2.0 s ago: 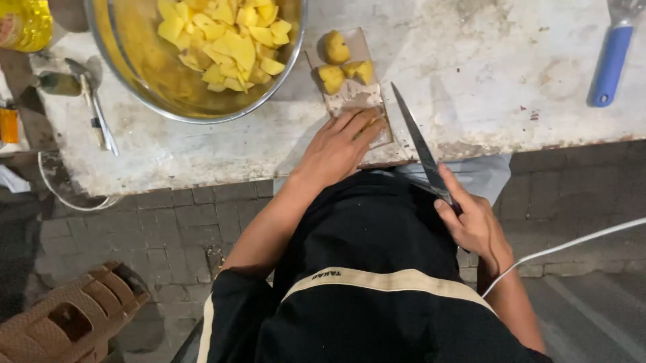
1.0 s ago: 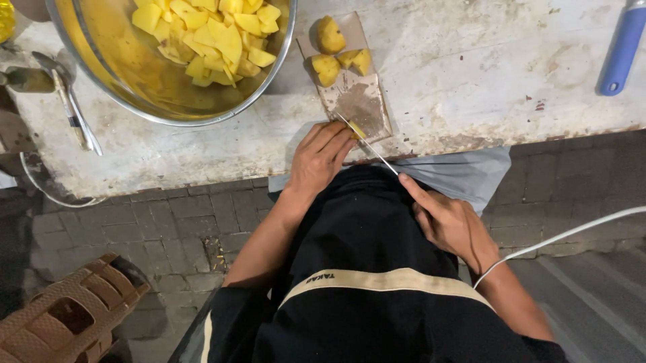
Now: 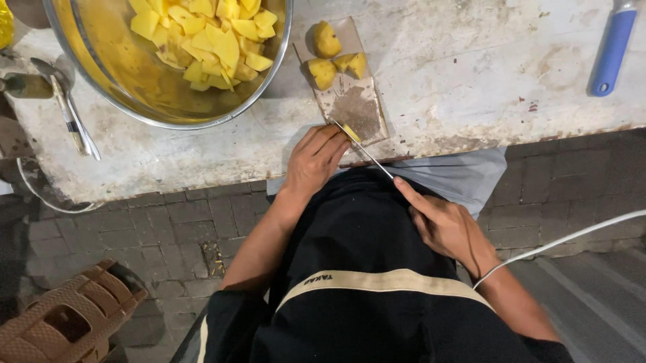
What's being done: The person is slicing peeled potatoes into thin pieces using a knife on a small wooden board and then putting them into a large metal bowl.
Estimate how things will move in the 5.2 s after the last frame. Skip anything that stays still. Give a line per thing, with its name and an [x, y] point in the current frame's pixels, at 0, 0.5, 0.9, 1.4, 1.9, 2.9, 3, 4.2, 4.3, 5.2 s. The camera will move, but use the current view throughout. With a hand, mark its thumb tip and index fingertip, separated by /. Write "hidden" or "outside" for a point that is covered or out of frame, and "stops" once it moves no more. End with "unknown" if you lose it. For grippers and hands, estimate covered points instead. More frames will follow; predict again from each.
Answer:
kitchen knife: [378, 164] [382, 164] [379, 165] [407, 167] [402, 171] [388, 165] [385, 159] [395, 143] [383, 137] [451, 125]
yellow potato chunk: [349, 133] [349, 132] [357, 124] [358, 129] [358, 126] [338, 122] [329, 117] [347, 62] [324, 44] hidden
rounded potato chunk: [325, 74] [325, 74] [325, 74] [325, 74] [325, 74] [325, 74] [325, 74] [325, 74] [325, 74] [332, 94]
potato wedge with skin: [315, 69] [315, 69] [315, 69] [315, 69] [315, 69] [315, 69] [315, 69] [315, 69] [315, 69] [323, 93]
left hand: [350, 139]/[349, 136] [347, 139]/[348, 136] [345, 138]/[347, 137] [350, 134]/[353, 123] [364, 141]/[351, 112] [344, 130]/[336, 102] [335, 128]/[323, 95] [335, 121]/[340, 114] [321, 128]/[320, 119] [330, 102]/[317, 54]
right hand: [419, 213]/[400, 182] [419, 213]/[402, 180] [420, 213]/[401, 181] [433, 213]/[425, 174] [421, 202]/[412, 168] [412, 202]/[402, 167] [410, 203]/[398, 166] [415, 184]/[410, 137] [405, 175]/[398, 124] [454, 185]/[474, 131]

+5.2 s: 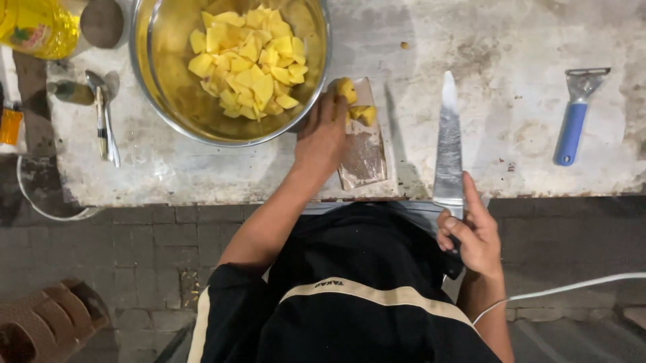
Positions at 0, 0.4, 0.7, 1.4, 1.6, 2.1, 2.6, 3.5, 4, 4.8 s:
kitchen knife: [449, 169] [415, 174] [399, 175] [401, 178] [400, 179] [406, 175] [408, 180] [393, 185] [389, 181] [387, 183]
rounded potato chunk: [348, 133] [351, 142] [354, 142] [353, 147] [353, 148] [353, 148] [364, 150] [369, 156] [370, 150] [372, 149]
potato wedge with skin: [339, 132] [341, 142] [340, 143] [339, 147] [334, 141] [332, 104] stops
left hand: [346, 139]/[342, 99] [364, 157]/[342, 130] [355, 149]/[357, 132] [341, 151]/[354, 139] [341, 147]/[346, 134] [348, 142]/[346, 128] [361, 164]/[376, 156] [368, 161]/[370, 157] stops
right hand: [449, 221]/[468, 176] [424, 212]/[428, 173] [414, 214]/[412, 177] [415, 215]/[414, 178] [413, 216]/[412, 180] [417, 216]/[419, 181] [425, 220]/[420, 189] [425, 228]/[411, 199] [422, 226]/[407, 190] [425, 226]/[408, 194]

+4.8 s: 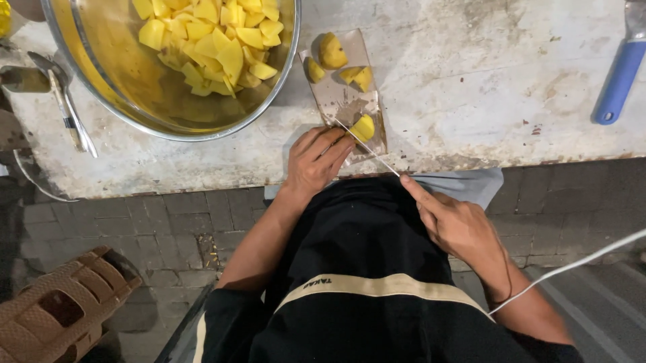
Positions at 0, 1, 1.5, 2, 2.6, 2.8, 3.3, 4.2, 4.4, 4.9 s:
kitchen knife: [383, 162] [381, 164] [404, 170] [416, 174] [405, 189] [395, 187] [423, 158] [394, 162] stops
rounded potato chunk: [360, 129] [362, 128] [361, 127] [367, 125] [351, 131] [338, 138] hidden hidden hidden hidden
potato wedge with skin: [315, 70] [315, 70] [315, 70] [315, 70] [315, 70] [315, 70] [315, 70] [353, 126] stops
left hand: [353, 141]/[356, 140] [352, 142]/[355, 141] [352, 142]/[351, 140] [366, 142]/[367, 102] [364, 144]/[346, 115] [354, 150]/[337, 121] [262, 71]/[225, 71] [359, 137]/[354, 122] stops
right hand: [426, 209]/[406, 176] [426, 210]/[404, 175] [430, 213]/[418, 179] [438, 224]/[431, 182] [428, 220]/[423, 180] [427, 217]/[423, 178] [438, 206]/[445, 162] [418, 206]/[411, 174] [415, 209]/[404, 174] [420, 209]/[409, 176]

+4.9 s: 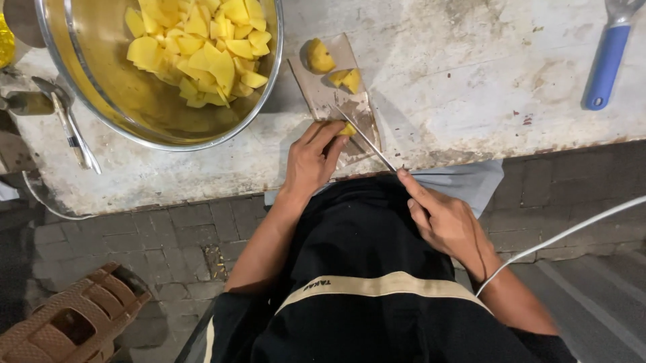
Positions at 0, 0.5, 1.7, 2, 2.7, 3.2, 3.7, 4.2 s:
kitchen knife: [385, 159] [390, 159] [380, 159] [380, 161] [379, 165] [376, 163] [392, 169] [394, 172]
potato wedge with skin: [347, 130] [353, 132] [353, 130] [351, 128] [352, 131] [353, 130] [353, 130] [364, 131]
left hand: [347, 137]/[348, 124] [354, 145]/[353, 139] [355, 142]/[356, 139] [353, 142]/[358, 135] [351, 147]/[355, 144] [352, 145]/[356, 142] [350, 143]/[337, 122] [351, 140]/[367, 124]
right hand: [416, 205]/[403, 173] [423, 206]/[409, 170] [416, 202]/[398, 167] [418, 205]/[397, 171] [416, 214]/[397, 178] [409, 210]/[388, 173] [423, 221]/[411, 186] [419, 217]/[409, 176]

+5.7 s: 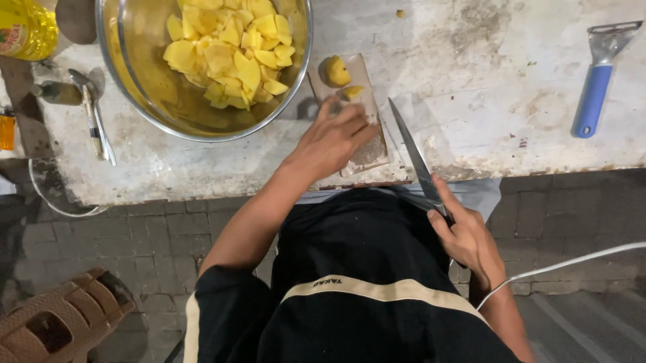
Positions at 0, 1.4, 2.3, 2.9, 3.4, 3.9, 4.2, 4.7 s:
kitchen knife: [422, 169] [377, 178] [375, 179] [375, 179] [383, 174] [377, 175] [373, 177] [401, 185]
left hand: [369, 133]/[372, 134] [352, 156]/[355, 153] [351, 157]/[353, 153] [350, 157]/[361, 151] [348, 153]/[349, 144] stops
right hand: [430, 215]/[433, 171] [411, 224]/[396, 189] [413, 225]/[395, 192] [411, 226]/[393, 191] [415, 222]/[401, 189] [410, 224]/[396, 188] [405, 224]/[390, 187] [424, 230]/[416, 192]

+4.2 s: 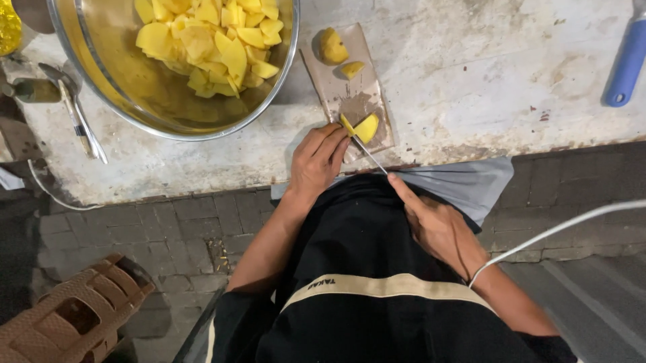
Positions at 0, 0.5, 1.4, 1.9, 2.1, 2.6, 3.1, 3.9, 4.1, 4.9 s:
kitchen knife: [378, 164] [408, 173] [412, 181] [401, 181] [401, 168] [423, 159] [399, 164] [383, 161] stops
larger potato wedge: [360, 128] [360, 131] [363, 132] [352, 142] [268, 103] hidden hidden hidden hidden hidden
small potato wedge: [352, 70] [352, 70] [352, 70] [352, 70] [352, 70] [354, 103] [355, 134] [355, 128] stops
left hand: [350, 137]/[350, 129] [351, 140]/[348, 128] [380, 150]/[362, 114] [357, 149]/[350, 121] [292, 113]/[247, 75] [357, 90]/[359, 73] [367, 141]/[354, 126] [357, 142]/[360, 139] stops
right hand: [413, 213]/[396, 175] [433, 221]/[425, 181] [436, 219]/[434, 178] [435, 219]/[433, 178] [426, 213]/[426, 171] [430, 205]/[439, 159] [417, 206]/[412, 166] [416, 211]/[401, 179] stops

